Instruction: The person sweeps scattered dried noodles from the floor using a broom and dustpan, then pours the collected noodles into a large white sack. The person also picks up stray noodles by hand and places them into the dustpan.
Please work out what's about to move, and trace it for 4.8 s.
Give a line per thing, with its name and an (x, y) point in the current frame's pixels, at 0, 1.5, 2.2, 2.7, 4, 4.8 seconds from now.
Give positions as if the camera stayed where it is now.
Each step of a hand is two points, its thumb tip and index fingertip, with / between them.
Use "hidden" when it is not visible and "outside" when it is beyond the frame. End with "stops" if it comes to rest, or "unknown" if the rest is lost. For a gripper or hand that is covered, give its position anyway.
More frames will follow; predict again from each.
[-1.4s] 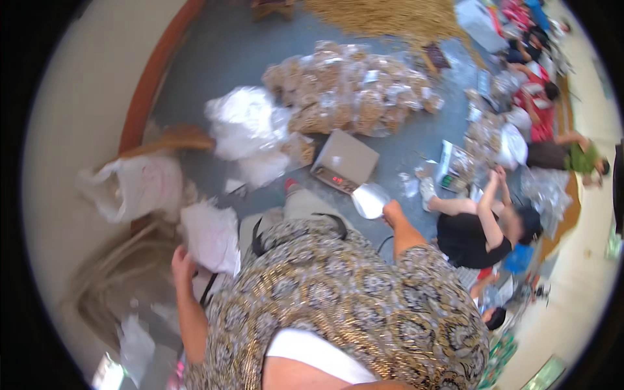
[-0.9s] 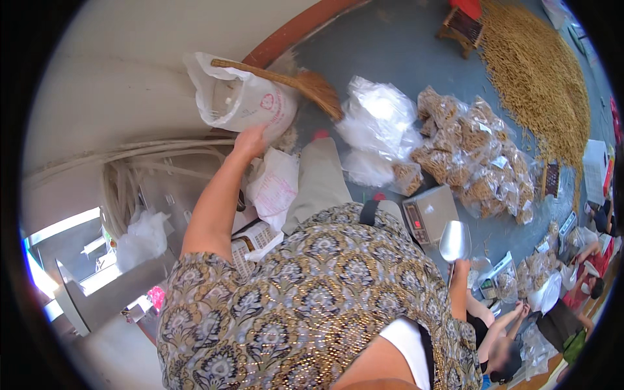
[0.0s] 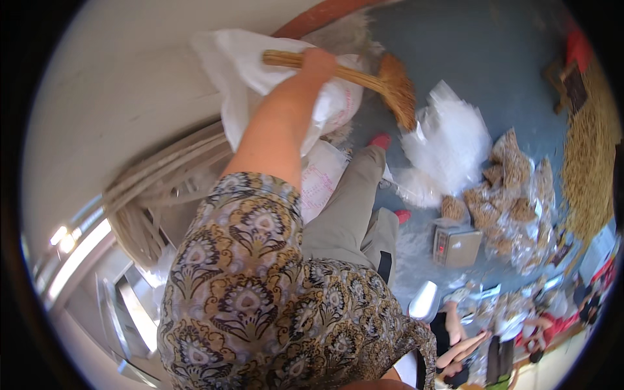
straw broom: (361, 79) (409, 92) (527, 169) (513, 226) (522, 255) (547, 243)
metal scoop: (423, 301) (361, 309) (386, 324) (369, 328) (462, 349) (496, 342)
left hand: (326, 68)/(325, 67) (375, 205)/(375, 197) (450, 322)/(457, 316) (473, 333)/(479, 328) (494, 347)/(497, 342) (534, 330)/(537, 324)
right hand: (438, 322)/(441, 318) (348, 318)/(351, 315) (372, 328)/(375, 326) (358, 333)/(358, 329) (454, 354)/(454, 352) (490, 347)/(490, 346)

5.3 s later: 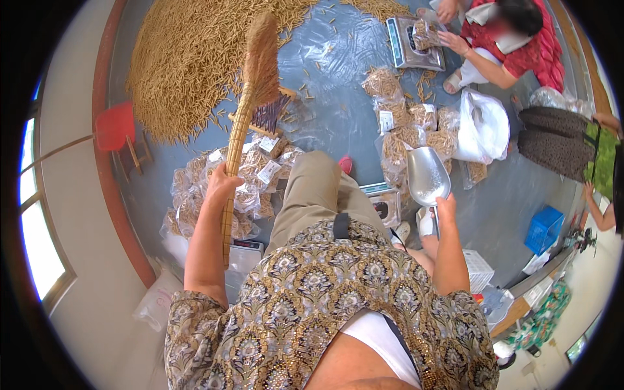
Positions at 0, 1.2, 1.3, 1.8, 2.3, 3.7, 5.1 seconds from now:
straw broom: (243, 117) (317, 27) (322, 30) (336, 9) (332, 42) (298, 51) (324, 106)
metal scoop: (428, 178) (403, 128) (403, 132) (404, 131) (397, 132) (391, 126) (410, 121)
left hand: (241, 180)/(233, 169) (307, 47)/(303, 42) (312, 46)/(308, 42) (321, 20)/(320, 13) (307, 50)/(311, 41) (273, 67)/(278, 57) (323, 141)/(313, 128)
right hand: (437, 200)/(438, 192) (417, 139)/(418, 139) (416, 141)/(418, 141) (415, 142)/(416, 142) (408, 143)/(409, 143) (403, 135)/(404, 134) (426, 130)/(423, 125)

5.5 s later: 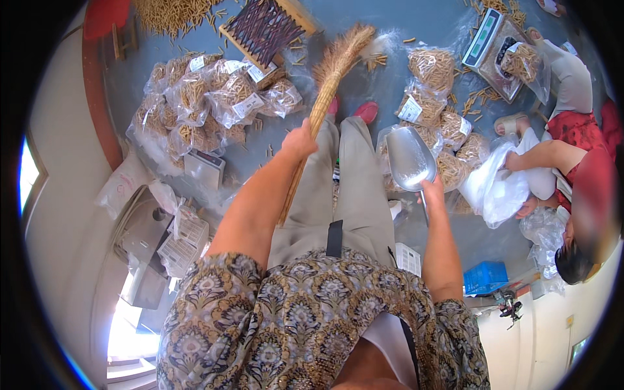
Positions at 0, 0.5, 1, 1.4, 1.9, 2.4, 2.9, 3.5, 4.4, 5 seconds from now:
straw broom: (324, 97) (314, 113) (367, 27) (341, 75) (326, 80) (298, 99) (342, 91) (356, 96) (350, 118) (350, 118)
metal scoop: (410, 160) (400, 159) (393, 168) (385, 167) (387, 161) (389, 149) (392, 111) (346, 118) (355, 122) (371, 114)
wooden folding stool with woven seat: (265, 27) (265, 27) (265, 27) (265, 27) (265, 27) (265, 27) (265, 27) (265, 27) (285, 11) (211, 66)
left hand: (310, 148)/(303, 123) (304, 163)/(294, 137) (342, 57)/(346, 37) (306, 100)/(314, 87) (290, 123)/(299, 97) (275, 155)/(275, 126) (335, 138)/(339, 119) (336, 158)/(343, 154) (284, 27)/(281, 27) (241, 70)/(238, 72)
right hand: (423, 183)/(425, 173) (415, 181)/(416, 169) (403, 187)/(406, 179) (394, 188)/(398, 178) (398, 182)/(401, 172) (403, 172)/(405, 160) (395, 136)/(392, 133) (353, 129)/(351, 129) (359, 133)/(360, 129) (376, 126)/(377, 125)

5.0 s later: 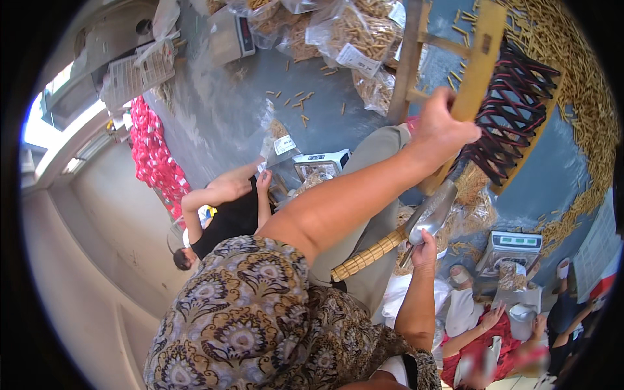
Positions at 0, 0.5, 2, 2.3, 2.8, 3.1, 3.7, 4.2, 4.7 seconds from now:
straw broom: (400, 236) (400, 236) (400, 236) (400, 236) (400, 236) (400, 236) (429, 167) outside (463, 64)
metal scoop: (431, 216) (430, 210) (439, 222) (438, 219) (443, 224) (436, 216) (452, 236) (434, 250) (423, 240)
wooden folding stool with woven seat: (497, 102) (283, 122) (273, 98) (268, 100) (259, 85) (264, 87) stops
left hand: (476, 129)/(461, 104) (276, 138)/(269, 131) (267, 102)/(262, 103) (265, 103)/(260, 103) (265, 100)/(264, 103) (369, 181)/(374, 167) (360, 218)/(378, 185) outside (379, 87)/(403, 52)
right hand: (424, 231)/(423, 225) (427, 230)/(426, 226) (432, 237)/(433, 233) (433, 236)/(433, 232) (433, 238)/(434, 231) (428, 232)/(427, 228) (437, 254)/(439, 247) (417, 267)/(419, 261) (408, 259)/(413, 252)

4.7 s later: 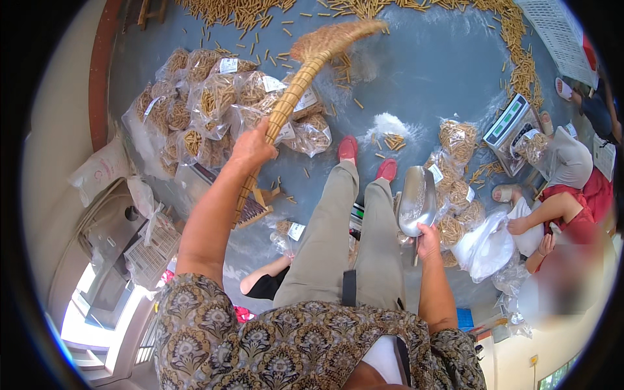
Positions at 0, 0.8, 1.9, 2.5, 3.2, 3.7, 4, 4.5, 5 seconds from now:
straw broom: (297, 88) (267, 67) (371, 127) (405, 159) (434, 129) (437, 98) (409, 153) (400, 148) (407, 139)
metal scoop: (416, 202) (407, 204) (432, 214) (454, 220) (444, 228) (423, 223) (392, 236) (297, 261) (273, 231)
left hand: (271, 151)/(267, 120) (251, 127)/(241, 99) (347, 172)/(349, 143) (364, 191)/(371, 171) (401, 119)/(406, 110) (389, 75)/(412, 70) (380, 139)/(398, 130) (375, 152)/(385, 140) (399, 122)/(419, 127)
right hand: (419, 225)/(419, 217) (411, 225)/(411, 220) (436, 234)/(436, 229) (452, 242)/(452, 235) (434, 249)/(434, 244) (413, 245)/(410, 241) (378, 257)/(378, 251) (282, 273)/(282, 268) (255, 240)/(255, 235)

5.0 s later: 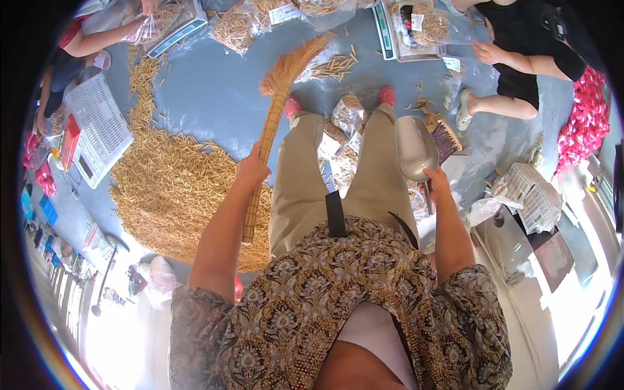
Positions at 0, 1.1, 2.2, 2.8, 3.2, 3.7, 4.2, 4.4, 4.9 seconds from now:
straw broom: (272, 122) (301, 126) (273, 144) (263, 123) (268, 112) stops
metal scoop: (415, 150) (402, 131) (390, 111) (381, 94) (378, 107) (382, 99) stops
small bunch of stray dried noodles: (333, 66) (333, 66) (333, 66) (333, 66) (333, 66) (346, 69) (349, 69) (328, 78) (328, 79)
left hand: (267, 171)/(257, 142) (300, 186)/(284, 159) (300, 212)/(279, 197) (304, 141)/(281, 144) (316, 104)/(307, 93) (336, 82)/(344, 69) (342, 72)/(346, 68) (323, 86)/(323, 81) (321, 86)/(322, 85)
right hand: (424, 169)/(424, 165) (418, 146)/(416, 143) (405, 125)/(403, 121) (390, 105)/(391, 103) (382, 119)/(382, 118) (383, 111)/(380, 112) stops

